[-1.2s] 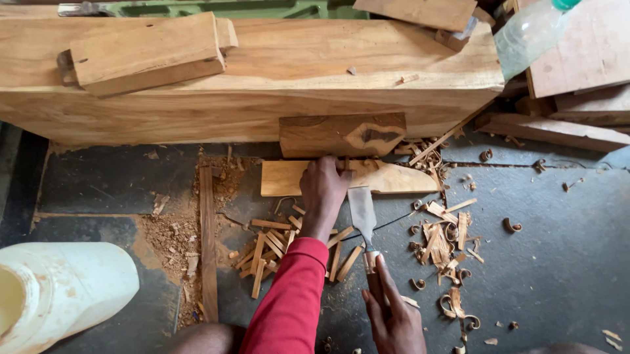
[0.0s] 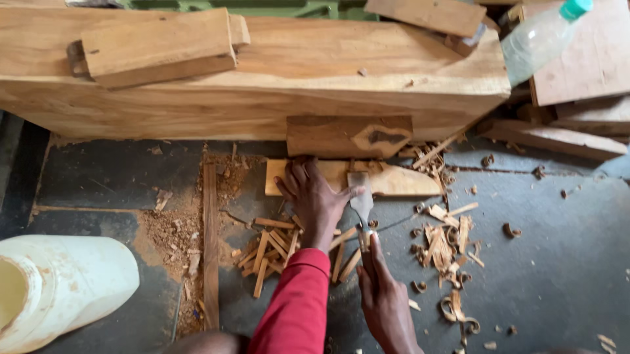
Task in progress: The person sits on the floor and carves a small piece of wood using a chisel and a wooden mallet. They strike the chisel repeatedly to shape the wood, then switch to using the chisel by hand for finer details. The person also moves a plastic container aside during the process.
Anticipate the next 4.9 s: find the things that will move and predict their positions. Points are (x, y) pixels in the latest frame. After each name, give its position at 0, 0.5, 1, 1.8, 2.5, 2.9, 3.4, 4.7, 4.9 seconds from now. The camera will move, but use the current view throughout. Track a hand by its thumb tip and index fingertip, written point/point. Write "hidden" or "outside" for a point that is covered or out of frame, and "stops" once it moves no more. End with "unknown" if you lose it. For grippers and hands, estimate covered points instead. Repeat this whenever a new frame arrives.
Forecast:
wide chisel with dark wooden handle: (365, 232) (361, 218) (408, 249) (382, 254) (378, 251) (376, 240) (359, 219) (383, 254) (374, 255)
left hand: (363, 191)/(307, 154) (354, 171)/(298, 142) (342, 193)/(354, 175) (348, 201)/(355, 174) (371, 213)/(354, 174) (367, 194)/(317, 161) (355, 171)/(312, 160) (357, 167)/(347, 170) (355, 171)/(338, 171)
right hand: (363, 273)/(379, 235) (354, 254)/(374, 223) (400, 292)/(420, 257) (385, 298)/(395, 257) (380, 293)/(389, 252) (374, 277)/(390, 237) (353, 251)/(373, 211) (379, 294)/(398, 257) (372, 297)/(384, 257)

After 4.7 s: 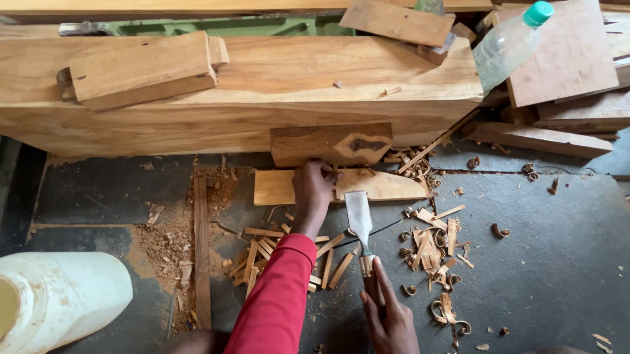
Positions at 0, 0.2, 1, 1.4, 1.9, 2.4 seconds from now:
wide chisel with dark wooden handle: (366, 255) (359, 256) (350, 243) (341, 221) (386, 232) (395, 247)
left hand: (341, 172)/(332, 175) (340, 176)/(323, 177) (348, 198)/(291, 161) (340, 172)/(310, 176) (307, 184)/(319, 170) (323, 185)/(333, 182)
right hand: (363, 293)/(380, 257) (358, 297)/(369, 258) (348, 281)/(364, 244) (336, 252)/(355, 224) (370, 275)/(401, 240) (386, 283)/(410, 252)

